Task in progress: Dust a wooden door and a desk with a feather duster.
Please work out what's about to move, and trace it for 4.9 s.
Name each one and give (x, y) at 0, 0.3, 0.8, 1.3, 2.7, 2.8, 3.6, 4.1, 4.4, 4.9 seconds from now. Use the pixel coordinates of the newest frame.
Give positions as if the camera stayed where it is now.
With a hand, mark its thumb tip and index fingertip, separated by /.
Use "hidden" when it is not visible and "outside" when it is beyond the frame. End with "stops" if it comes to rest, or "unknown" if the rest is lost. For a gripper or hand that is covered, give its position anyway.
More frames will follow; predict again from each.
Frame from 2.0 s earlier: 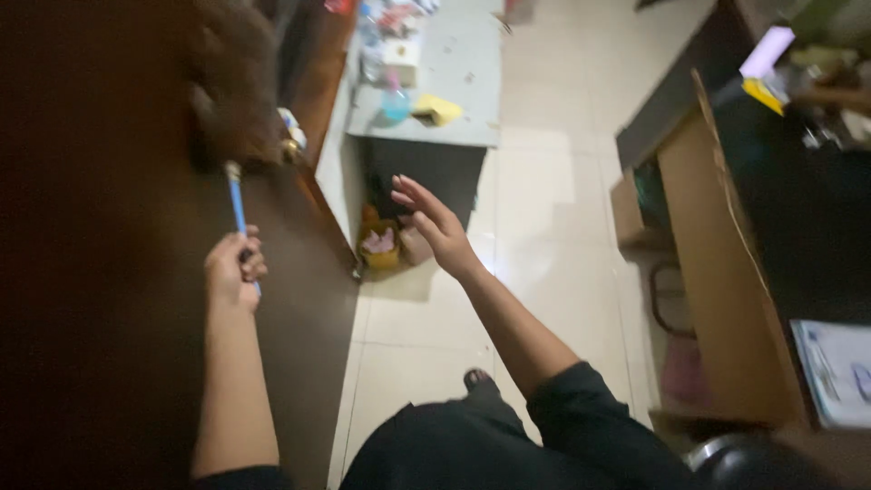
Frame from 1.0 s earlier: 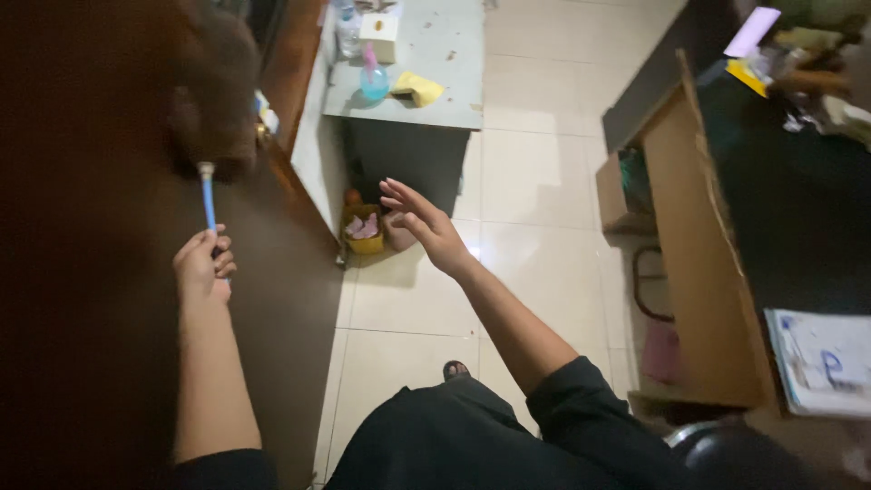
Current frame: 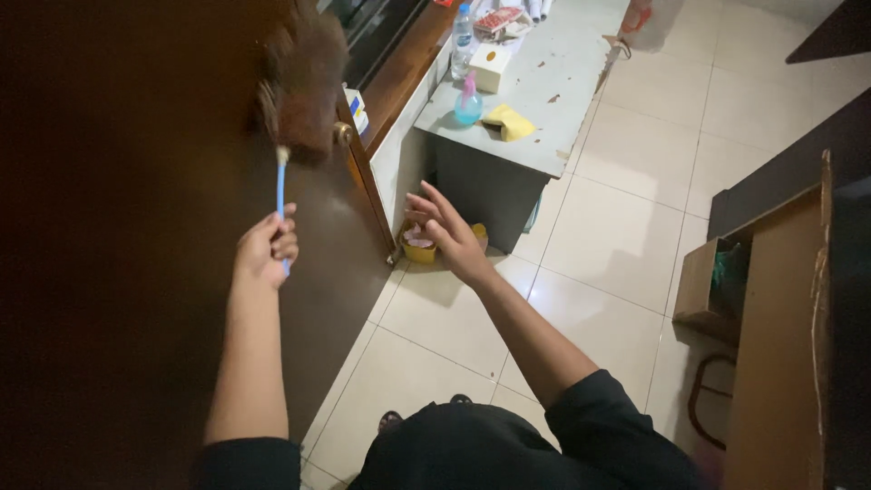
brown feather duster with blue handle: (290, 131) (299, 137) (295, 144) (293, 120) (285, 166) (277, 152) (302, 216) (329, 255) (340, 198) (343, 212)
left hand: (276, 215)/(291, 210) (285, 214)/(298, 218) (258, 209)/(272, 210) (241, 168)/(265, 165) (247, 216)/(269, 212) (241, 209)/(265, 205) (287, 284)/(301, 274) (314, 295)/(324, 293) (320, 246)/(333, 244) (318, 247)/(329, 249)
right hand: (429, 222)/(424, 185) (430, 226)/(427, 188) (424, 230)/(426, 190) (434, 231)/(439, 197) (384, 225)/(375, 201) (390, 222)/(379, 202) (435, 220)/(418, 210) (444, 227)/(427, 217) (440, 231)/(425, 221) (428, 234)/(418, 220)

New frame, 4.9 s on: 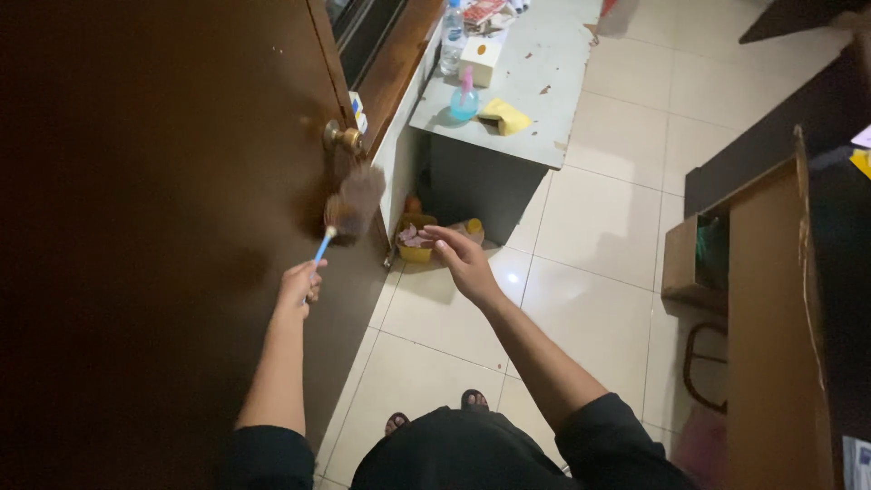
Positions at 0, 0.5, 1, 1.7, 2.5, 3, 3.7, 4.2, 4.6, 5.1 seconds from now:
brown feather duster with blue handle: (336, 225) (334, 223) (333, 227) (311, 275) (288, 166) (283, 141) (249, 70) (207, 3) (263, 66) (276, 73)
left hand: (314, 263)/(325, 264) (309, 255)/(322, 257) (308, 258)/(319, 260) (292, 317)/(304, 315) (267, 240)/(287, 232) (256, 211)/(277, 206) (229, 163)/(253, 159) (191, 113)/(220, 116) (233, 140)/(255, 142) (241, 128)/(262, 136)
right hand: (438, 243)/(425, 229) (441, 259)/(435, 239) (440, 272)/(436, 250) (418, 258)/(407, 240) (421, 242)/(402, 234) (434, 224)/(415, 214) (424, 217)/(412, 192) (405, 227)/(398, 201) (413, 239)/(406, 216) (440, 248)/(436, 224)

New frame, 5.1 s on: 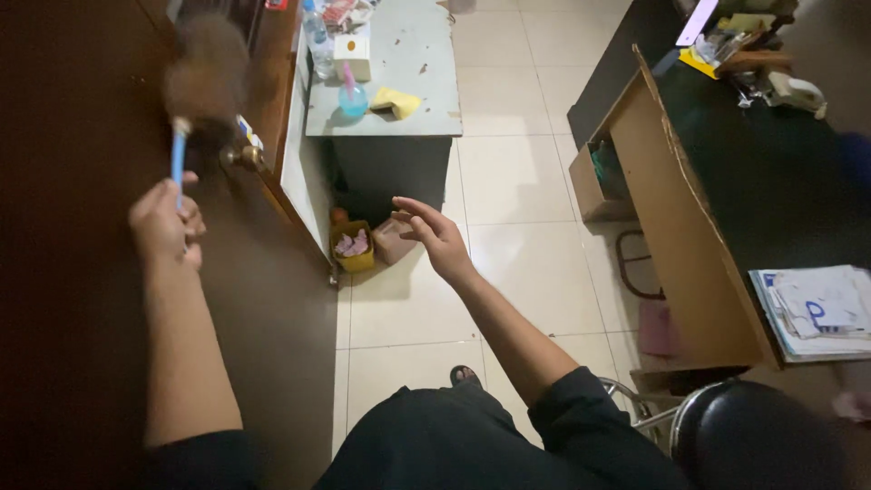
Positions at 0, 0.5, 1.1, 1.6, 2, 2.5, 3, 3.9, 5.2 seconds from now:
brown feather duster with blue handle: (188, 114) (214, 142) (212, 139) (208, 137) (212, 145) (190, 163) (175, 166) (238, 257) (285, 264)
left hand: (172, 180)/(196, 181) (195, 203)/(219, 201) (203, 210)/(225, 205) (200, 208)/(222, 202) (194, 207)/(215, 201) (180, 232)/(202, 225) (167, 244)/(192, 235) (252, 330)/(265, 319) (294, 313)/(300, 307)
right hand: (412, 218)/(398, 200) (429, 212)/(415, 197) (449, 194)/(432, 179) (439, 197)/(424, 174) (427, 206)/(413, 180) (405, 236)/(395, 209) (386, 252)/(375, 226) (379, 251)/(361, 235) (412, 214)/(391, 209)

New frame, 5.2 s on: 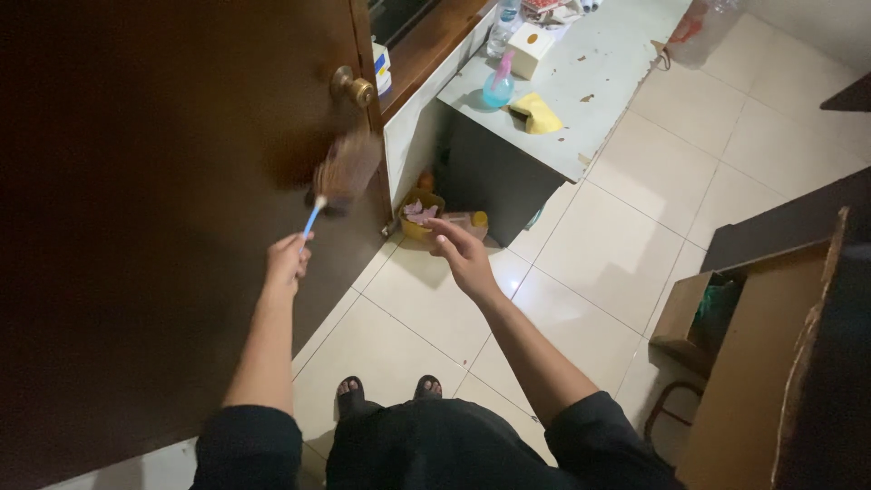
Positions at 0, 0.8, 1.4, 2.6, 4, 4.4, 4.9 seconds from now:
brown feather duster with blue handle: (325, 195) (343, 175) (340, 161) (318, 192) (305, 87) (312, 67) outside
left hand: (302, 238)/(312, 236) (312, 216)/(322, 216) (309, 201)/(320, 202) (283, 239)/(293, 237) (263, 158)/(281, 162) (264, 130)/(285, 143) (251, 78)/(272, 90)
right hand: (439, 238)/(428, 221) (434, 250)/(430, 230) (424, 261)/(426, 241) (446, 248)/(441, 230) (457, 248)/(446, 233) (438, 243)/(431, 226) (438, 250)/(438, 232)

